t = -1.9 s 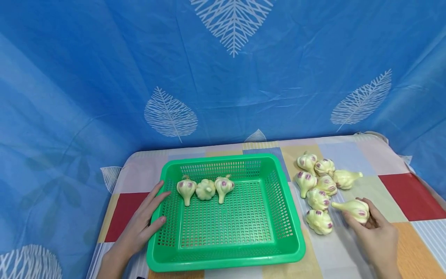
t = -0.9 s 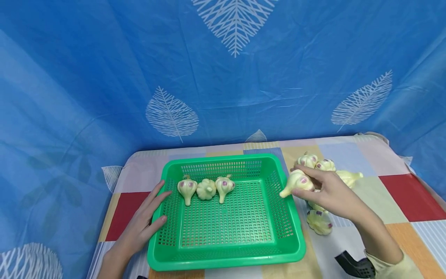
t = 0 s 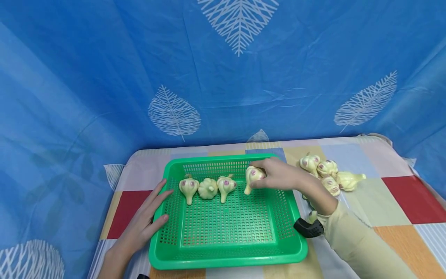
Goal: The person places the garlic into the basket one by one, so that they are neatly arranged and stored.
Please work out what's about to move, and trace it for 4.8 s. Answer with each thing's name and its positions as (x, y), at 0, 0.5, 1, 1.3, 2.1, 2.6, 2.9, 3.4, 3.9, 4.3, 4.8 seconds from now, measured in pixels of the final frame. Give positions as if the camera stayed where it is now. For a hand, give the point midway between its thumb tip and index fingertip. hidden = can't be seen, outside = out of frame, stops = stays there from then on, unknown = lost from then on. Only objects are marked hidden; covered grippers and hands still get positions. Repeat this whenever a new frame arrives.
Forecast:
garlic bulb: (254, 177) (243, 188) stops
right hand: (252, 182) (242, 194) (241, 195) (241, 195) (249, 173) (283, 183) (309, 193) (340, 222) (335, 233) (327, 220) (332, 221)

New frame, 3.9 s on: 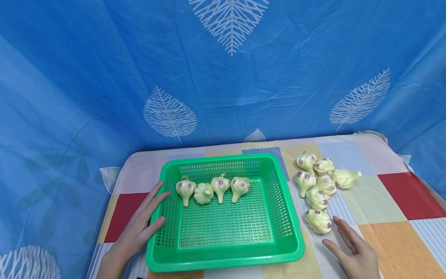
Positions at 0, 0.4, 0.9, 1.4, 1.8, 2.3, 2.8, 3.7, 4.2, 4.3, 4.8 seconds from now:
garlic bulb: (319, 221) (319, 221) (324, 219) (335, 218) (328, 206) (304, 195) (262, 193) (204, 213) (187, 216) (184, 215) (183, 212)
right hand: (332, 231) (324, 218) (330, 219) (341, 218) (334, 206) (308, 196) (262, 195) (204, 216) (189, 217) (186, 215) (187, 214)

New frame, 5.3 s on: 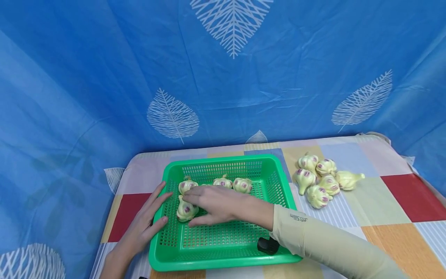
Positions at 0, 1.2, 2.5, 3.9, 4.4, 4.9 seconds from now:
garlic bulb: (346, 181) (346, 181) (346, 181) (350, 179) (356, 171) (323, 165)
right hand: (186, 212) (271, 188) (361, 199) (355, 181) (359, 172) (328, 168)

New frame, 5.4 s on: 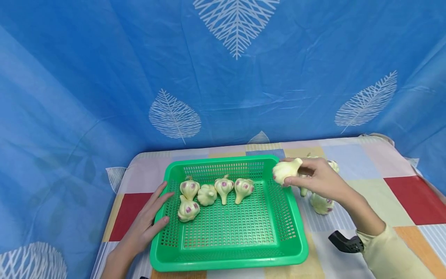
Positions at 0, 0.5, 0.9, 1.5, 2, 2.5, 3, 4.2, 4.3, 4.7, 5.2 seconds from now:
garlic bulb: (286, 172) (240, 184) (220, 200) (212, 217) (207, 220) (209, 212) stops
right hand: (286, 175) (237, 187) (217, 206) (210, 223) (204, 223) (204, 215) (211, 195) (301, 188) (313, 189) (347, 202) (350, 208)

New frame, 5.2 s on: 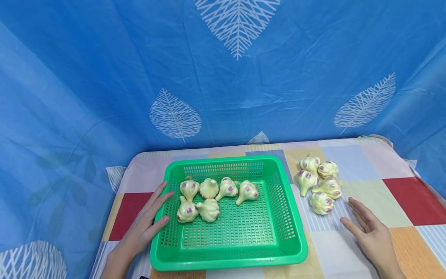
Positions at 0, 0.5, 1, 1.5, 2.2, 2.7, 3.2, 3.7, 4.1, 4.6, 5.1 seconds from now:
garlic bulb: (321, 203) (319, 203) (313, 201) (318, 199) (306, 185) (260, 198) (231, 209) (226, 210) (225, 208) (226, 205) (226, 205)
right hand: (349, 208) (327, 207) (314, 198) (322, 198) (305, 185) (257, 200) (231, 212) (226, 208) (225, 210) (223, 205) (241, 192)

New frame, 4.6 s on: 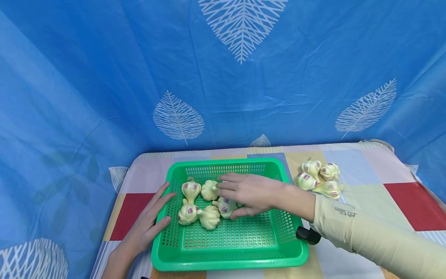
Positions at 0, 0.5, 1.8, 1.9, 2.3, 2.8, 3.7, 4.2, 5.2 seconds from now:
garlic bulb: (330, 190) (330, 190) (330, 190) (330, 190) (330, 190) (330, 190) (336, 189) (343, 191) (292, 186)
right hand: (224, 207) (242, 193) (323, 207) (329, 209) (339, 208) (339, 196) (339, 188) (347, 189) (292, 183)

